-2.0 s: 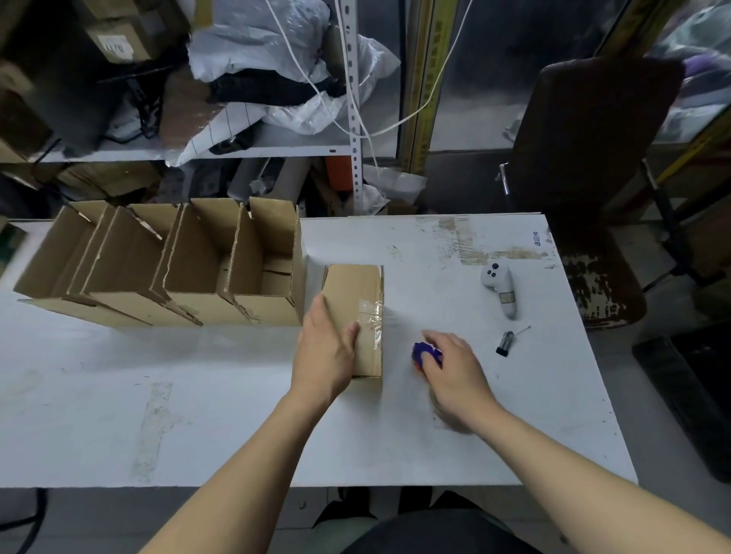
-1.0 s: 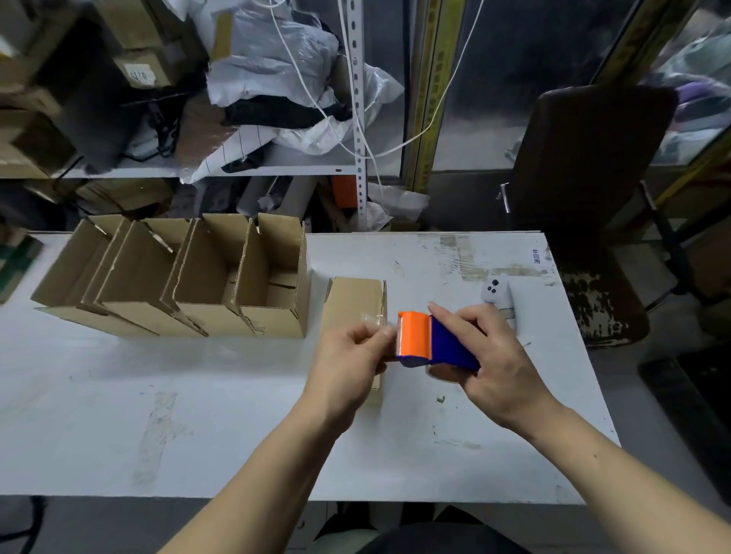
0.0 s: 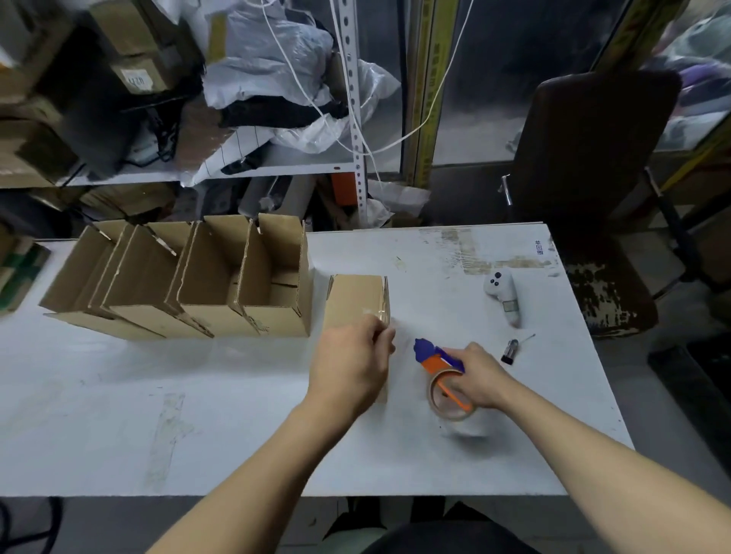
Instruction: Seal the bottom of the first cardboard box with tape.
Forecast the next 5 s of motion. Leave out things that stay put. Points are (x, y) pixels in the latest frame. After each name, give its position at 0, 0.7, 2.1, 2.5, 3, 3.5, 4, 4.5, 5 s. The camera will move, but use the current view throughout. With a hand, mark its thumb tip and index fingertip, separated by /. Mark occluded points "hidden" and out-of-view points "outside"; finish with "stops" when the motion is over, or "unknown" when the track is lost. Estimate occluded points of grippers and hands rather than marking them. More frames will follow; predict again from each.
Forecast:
small cardboard box: (358, 323) (358, 323) (355, 327) (351, 328) (351, 336) (404, 314) (384, 303) (370, 304) (395, 229)
blue and orange tape dispenser: (445, 378) (457, 387) stops
left hand: (387, 325)/(384, 339) (366, 350)/(358, 364) (359, 329)/(330, 346) (383, 312)/(328, 324) (343, 330)/(335, 329) (387, 360)/(384, 312) (342, 344)/(340, 333) (326, 341)/(336, 340) (355, 258)/(360, 255)
right hand: (446, 380)/(433, 366) (391, 367)/(396, 370) (382, 350)/(391, 379) (397, 367)/(383, 355) (376, 361)/(377, 342) (405, 333)/(453, 288) (434, 333)/(420, 312) (431, 341)/(408, 323) (431, 256)/(427, 246)

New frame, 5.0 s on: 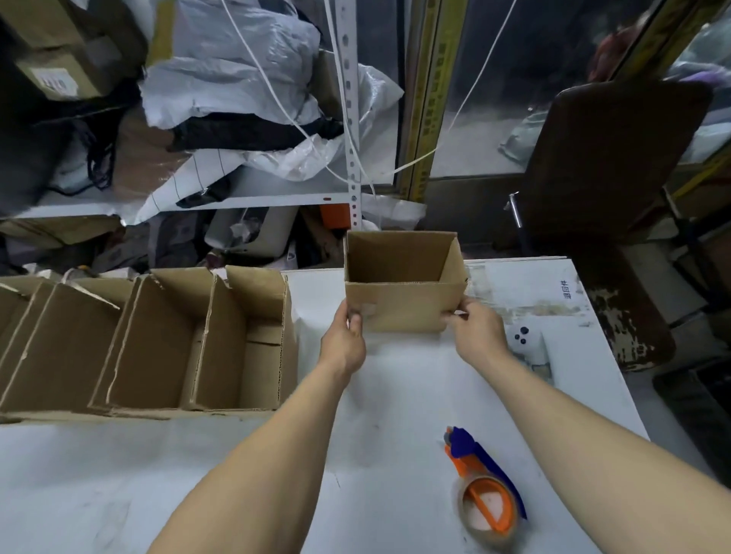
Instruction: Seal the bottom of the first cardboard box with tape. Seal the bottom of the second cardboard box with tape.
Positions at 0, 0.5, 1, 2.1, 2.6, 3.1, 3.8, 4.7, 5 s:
small cardboard box: (246, 340) (246, 340) (246, 340) (356, 455) (366, 460) (374, 479) (322, 465) (375, 473) (370, 494)
left hand: (352, 316)/(357, 309) (367, 318)/(344, 307) (279, 438)/(251, 424) (304, 465)/(292, 479) (399, 536)/(328, 459) (356, 503)/(338, 463) (328, 484)/(271, 459) (395, 508)/(342, 432) (389, 472)/(356, 491)
right hand: (448, 314)/(442, 300) (439, 312)/(457, 290) (323, 347)/(316, 301) (422, 469)/(410, 443) (375, 486)/(375, 454) (394, 487)/(392, 451) (403, 481)/(393, 468) (386, 468)/(425, 425) (390, 464)/(420, 428)

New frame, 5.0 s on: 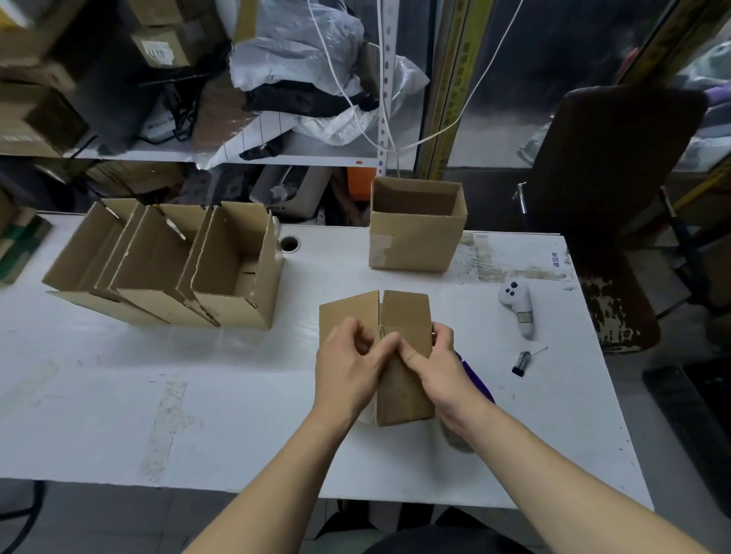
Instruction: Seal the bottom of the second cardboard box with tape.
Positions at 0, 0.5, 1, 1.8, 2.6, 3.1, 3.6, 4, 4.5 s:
small cardboard box: (379, 356) (377, 361) (377, 356) (379, 351) (350, 358) (347, 381) (352, 366) stops
blue and orange tape dispenser: (469, 400) (469, 400) (469, 400) (469, 400) (469, 400) (469, 400) (469, 400) (463, 397) (454, 369)
left hand: (395, 333)/(371, 346) (380, 322)/(363, 350) (378, 336)/(364, 359) (400, 371)/(375, 377) (327, 363)/(297, 367) (329, 384)/(297, 392) (334, 367)/(302, 374) (370, 372)/(363, 364) (407, 345)/(411, 360)
right hand: (395, 338)/(420, 326) (397, 344)/(419, 326) (399, 341)/(421, 326) (392, 343)/(421, 323) (397, 351)/(392, 346) (397, 382)/(400, 367) (422, 367)/(422, 352) (471, 397)/(482, 388) (444, 389)/(446, 333)

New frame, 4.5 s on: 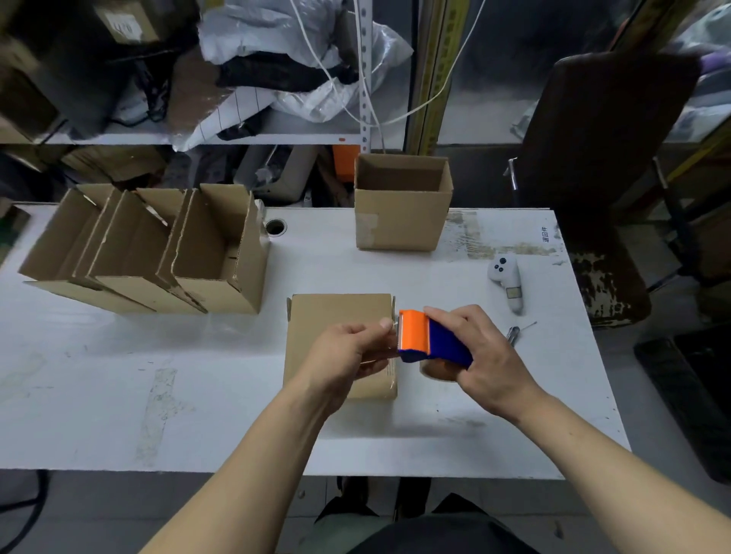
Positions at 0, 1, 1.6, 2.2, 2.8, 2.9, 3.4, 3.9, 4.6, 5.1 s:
blue and orange tape dispenser: (434, 343) (456, 364) (463, 364) (463, 364) (463, 364) (463, 364) (463, 364) (463, 364) (440, 332) (431, 338)
left hand: (389, 321)/(394, 336) (390, 300)/(390, 310) (381, 314)/(381, 324) (379, 334)/(373, 339) (377, 329)/(351, 323) (375, 323)/(354, 321) (387, 324)/(359, 319) (375, 331)/(367, 322) (391, 308)/(392, 334) (387, 326)/(386, 334)
right hand: (428, 364)/(429, 309) (465, 362)/(446, 344) (405, 330)/(411, 329) (410, 327)/(413, 322) (409, 333)/(405, 328) (392, 339)/(388, 329) (394, 345)/(390, 330) (403, 342)/(405, 357) (452, 352)/(442, 306) (451, 354)/(423, 305)

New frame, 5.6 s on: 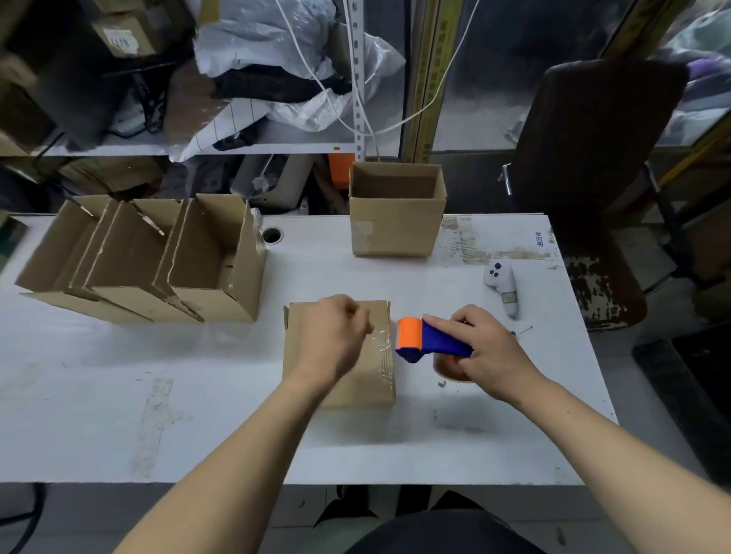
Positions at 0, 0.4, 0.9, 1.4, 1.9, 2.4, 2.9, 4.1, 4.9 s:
small cardboard box: (338, 354) (338, 354) (338, 354) (338, 354) (338, 354) (340, 352) (340, 353) (336, 341) (334, 320)
blue and orange tape dispenser: (434, 344) (451, 365) (459, 349) (459, 349) (459, 349) (459, 349) (459, 349) (459, 349) (451, 361)
left hand: (361, 315)/(362, 329) (388, 301)/(391, 314) (387, 316)/(388, 326) (374, 327)/(376, 339) (375, 353)/(370, 366) (372, 359)/(370, 368) (375, 349)/(360, 358) (372, 342)/(358, 344) (363, 331)/(357, 323)
right hand: (449, 355)/(428, 316) (451, 374)/(441, 344) (414, 312)/(397, 315) (398, 340)/(399, 338) (399, 354)/(399, 353) (402, 357)/(399, 359) (398, 352)/(397, 352) (386, 360)/(378, 362) (466, 374)/(471, 364)

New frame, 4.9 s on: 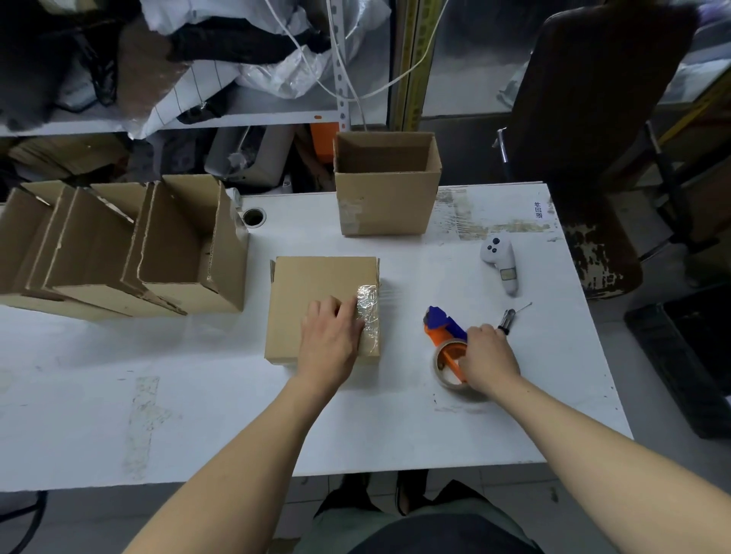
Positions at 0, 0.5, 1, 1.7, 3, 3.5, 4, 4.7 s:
blue and orange tape dispenser: (451, 347) (439, 327) (438, 337) (440, 333) (441, 312) (433, 310) (456, 302) (471, 277)
left hand: (357, 319)/(350, 311) (377, 300)/(393, 325) (384, 304)/(392, 319) (362, 298)/(371, 309) (422, 306)/(397, 299) (434, 308)/(444, 298) (391, 299)/(398, 303) (381, 299)/(401, 283)
right hand: (466, 357)/(470, 345) (452, 343)/(439, 293) (434, 352)/(434, 295) (434, 351)/(435, 291) (440, 329)/(434, 273) (442, 335)/(435, 272) (446, 322)/(441, 282) (450, 300)/(443, 273)

